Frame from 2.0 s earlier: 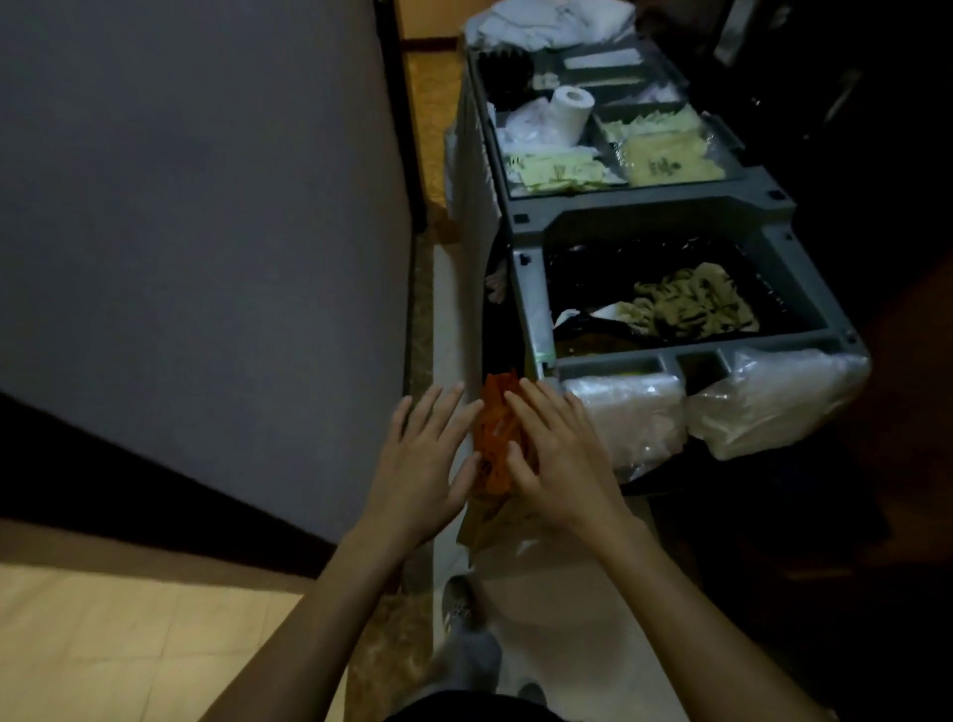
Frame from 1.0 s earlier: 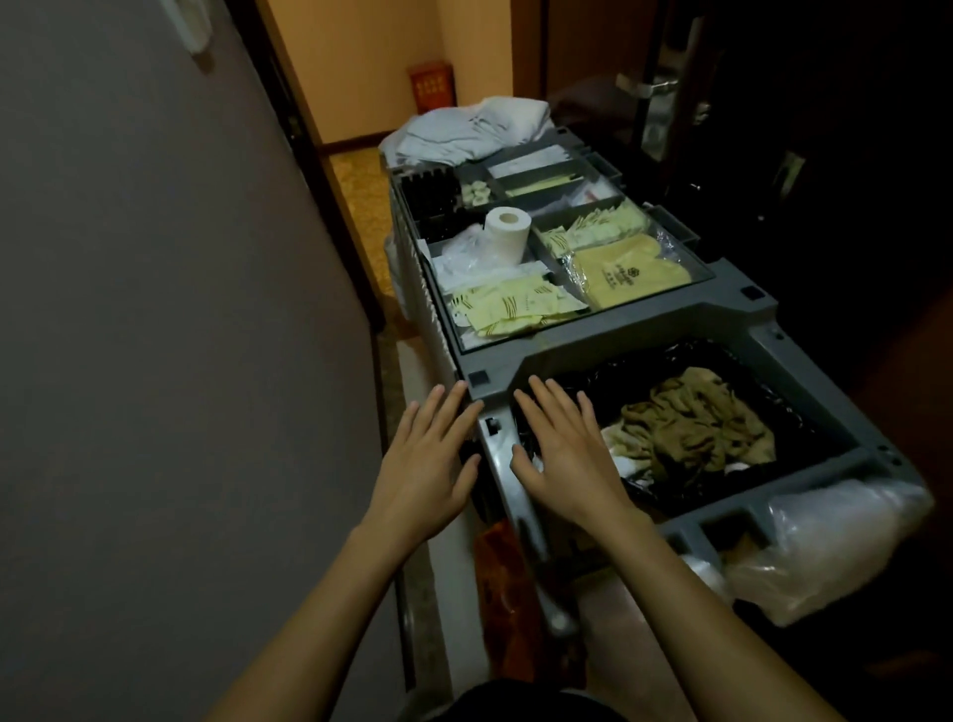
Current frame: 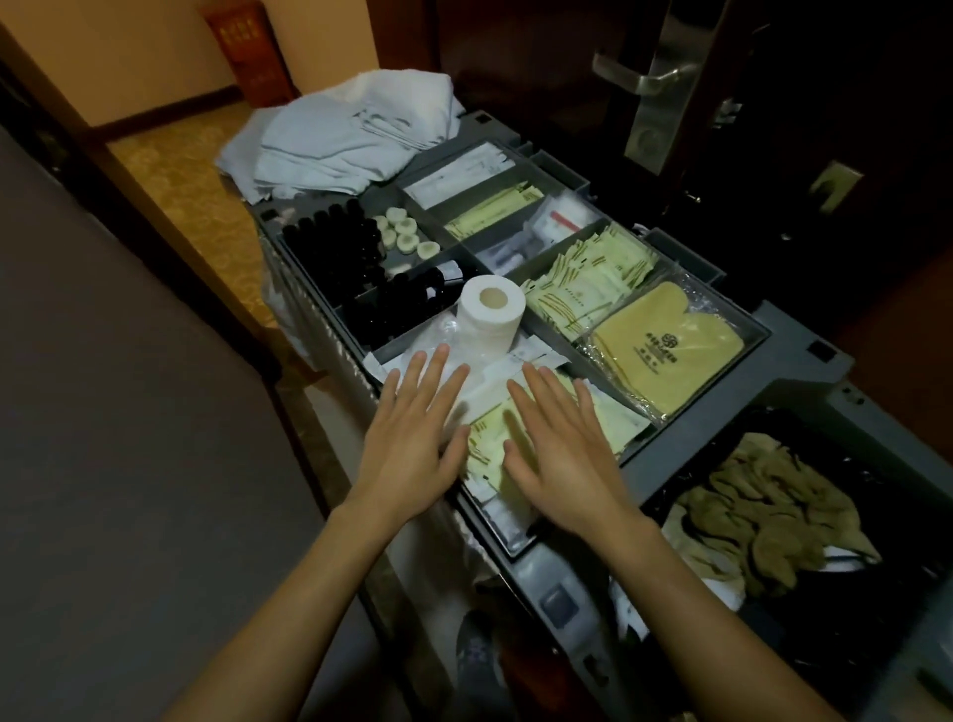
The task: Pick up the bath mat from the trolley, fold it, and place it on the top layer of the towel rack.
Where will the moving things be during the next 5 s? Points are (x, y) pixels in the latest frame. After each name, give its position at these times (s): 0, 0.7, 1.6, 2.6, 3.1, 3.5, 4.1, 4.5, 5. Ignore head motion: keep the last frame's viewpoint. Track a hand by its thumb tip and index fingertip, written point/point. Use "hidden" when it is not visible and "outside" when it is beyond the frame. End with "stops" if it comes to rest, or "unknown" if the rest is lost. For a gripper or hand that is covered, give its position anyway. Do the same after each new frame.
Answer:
white textured bath mat: (399, 107) (399, 107) (399, 107) (399, 107) (399, 107) (399, 107) (370, 82) (362, 101) (383, 107)
left hand: (466, 420)/(459, 366) (470, 399)/(472, 341) (365, 257)/(374, 214) (314, 168)/(324, 143) (320, 122)/(333, 113) (324, 119)/(336, 111) (312, 47)/(330, 71) (327, 63)/(302, 75) (321, 50)/(323, 30)
right hand: (510, 439)/(515, 381) (509, 396)/(519, 337) (388, 241)/(404, 204) (336, 155)/(350, 125) (333, 107)/(348, 88) (348, 110)/(357, 98) (351, 96)/(340, 44) (318, 99)/(325, 47) (399, 89)/(403, 80)

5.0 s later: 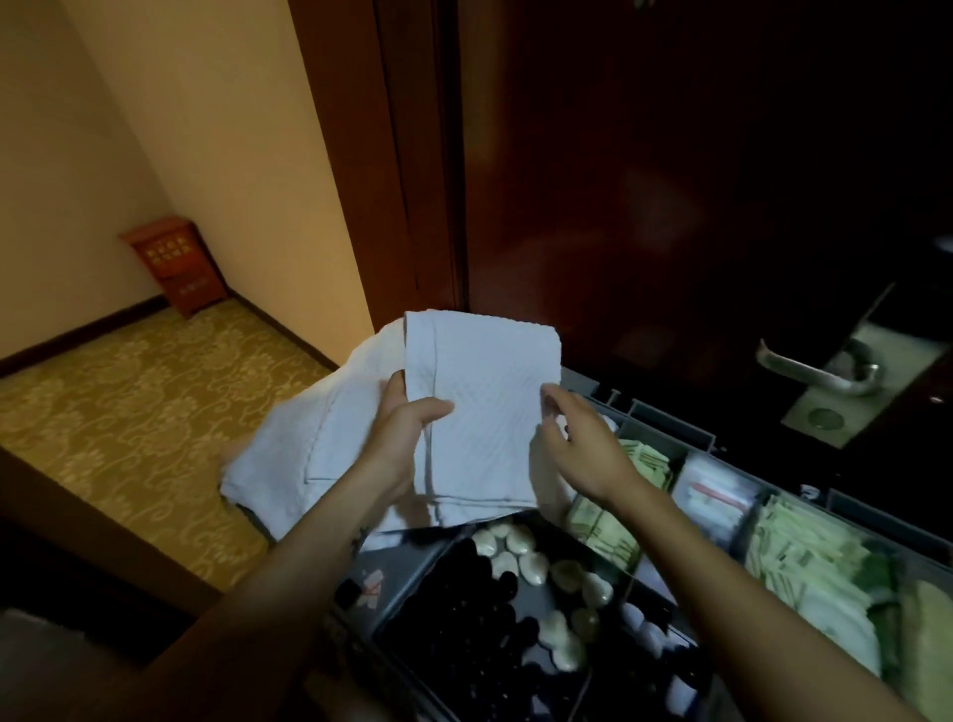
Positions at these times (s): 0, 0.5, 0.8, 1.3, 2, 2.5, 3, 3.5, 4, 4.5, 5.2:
white textured bath mat: (481, 409) (629, 500) (671, 534) (672, 507) (899, 560) outside outside outside outside outside outside
left hand: (450, 405)/(437, 371) (630, 526)/(641, 463) (686, 561)/(699, 496) (655, 501)/(676, 455) outside outside outside unknown
right hand: (545, 421)/(537, 401) (814, 527)/(822, 452) (898, 556)/(906, 491) (907, 499)/(916, 480) outside outside outside outside unknown

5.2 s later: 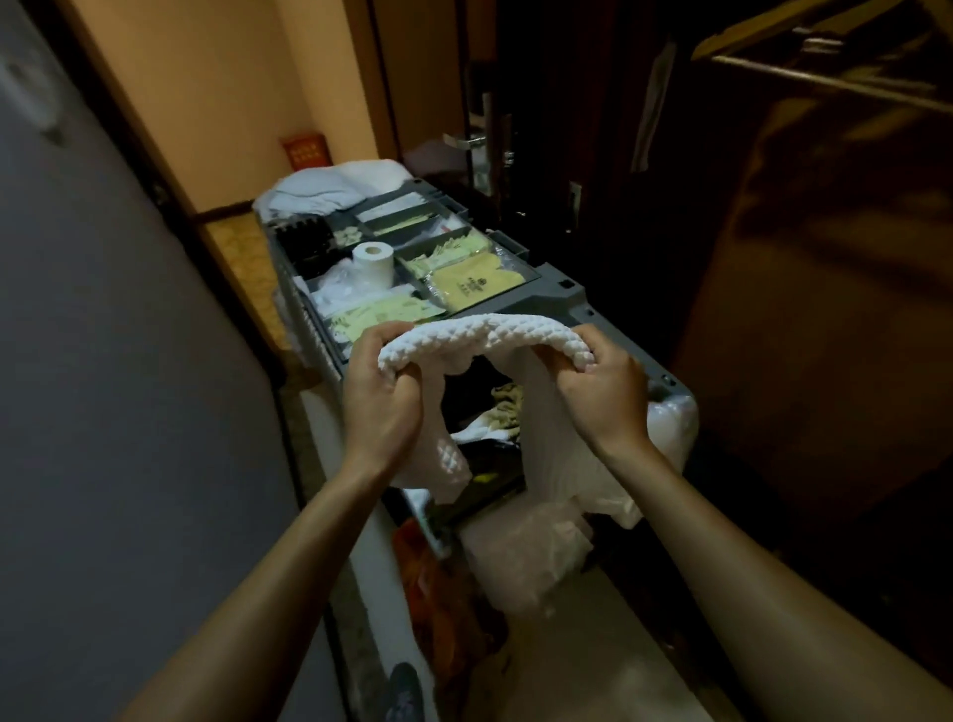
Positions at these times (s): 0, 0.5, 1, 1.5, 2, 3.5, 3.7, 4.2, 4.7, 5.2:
white textured bath mat: (506, 372) (446, 515) outside outside hidden hidden hidden hidden hidden outside
left hand: (401, 369)/(414, 335) (305, 554)/(319, 524) outside outside unknown
right hand: (541, 343)/(553, 354) (489, 472)/(503, 476) outside outside unknown

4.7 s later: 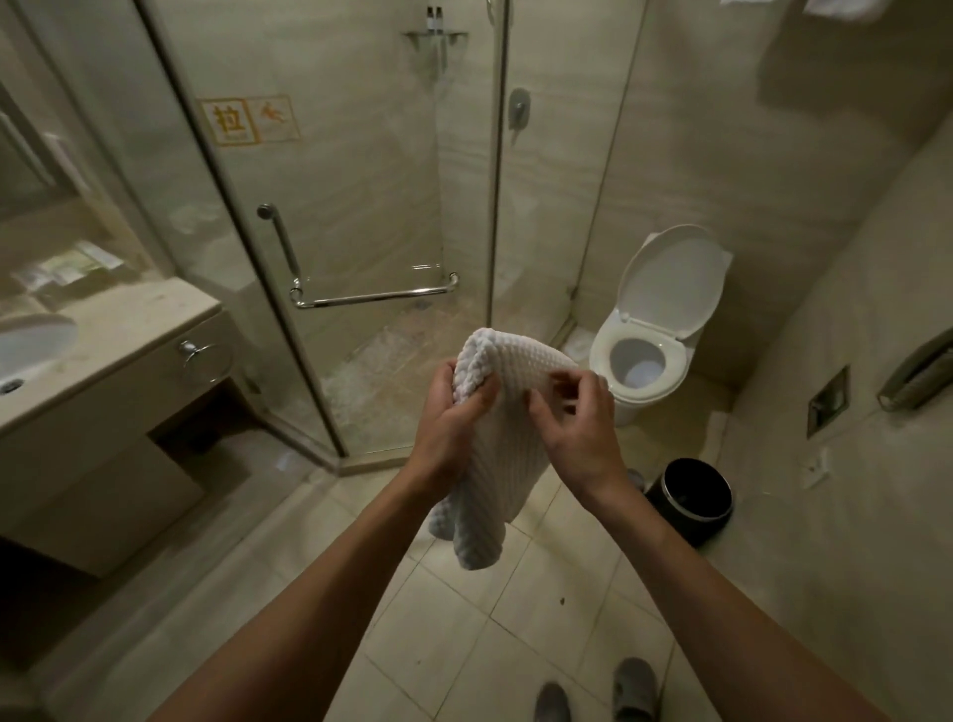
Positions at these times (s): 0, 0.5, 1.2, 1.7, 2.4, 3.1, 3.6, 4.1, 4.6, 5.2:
white textured bath mat: (499, 439) (559, 320) (571, 237) (595, 204) (680, 169) (705, 122) (746, 76) (797, 14) outside outside
left hand: (499, 377)/(488, 366) (550, 277)/(550, 274) (561, 199)/(564, 207) (584, 169)/(575, 172) (678, 137)/(668, 139) (700, 91)/(696, 95) (745, 40)/(738, 39) outside outside outside
right hand: (528, 396)/(548, 373) (580, 290)/(590, 261) (591, 216)/(608, 216) (615, 181)/(632, 190) (705, 157)/(717, 156) (736, 95)/(735, 105) (784, 41)/(788, 45) outside outside outside

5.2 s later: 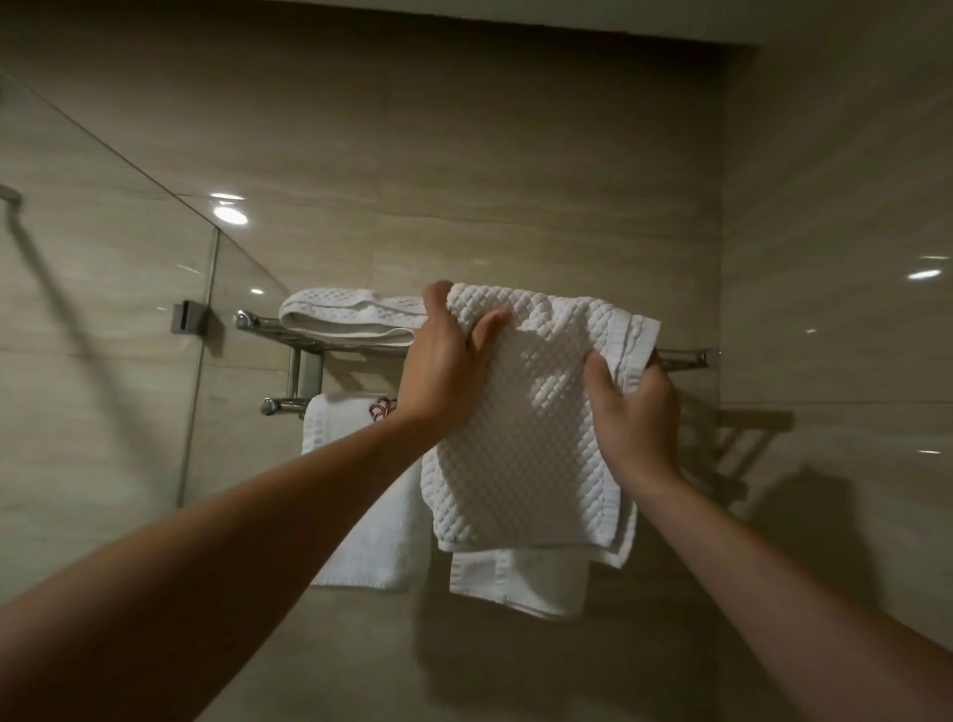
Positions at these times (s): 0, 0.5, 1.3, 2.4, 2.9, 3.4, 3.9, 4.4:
white textured bath mat: (533, 421) (549, 346) (546, 318) (543, 335) (544, 333) (540, 332) (532, 327) (509, 328)
left hand: (502, 300)/(460, 286) (503, 264)/(484, 222) (495, 257)/(497, 238) (502, 308)/(486, 295) (514, 290)/(499, 306) (522, 309)/(510, 321) (449, 287)/(435, 306) (439, 288)/(417, 314)
right hand: (597, 353)/(594, 355) (607, 279)/(611, 269) (575, 261)/(589, 260) (554, 309)/(577, 307) (545, 304)/(553, 319) (541, 312)/(559, 327) (471, 285)/(492, 301) (470, 296)/(487, 319)

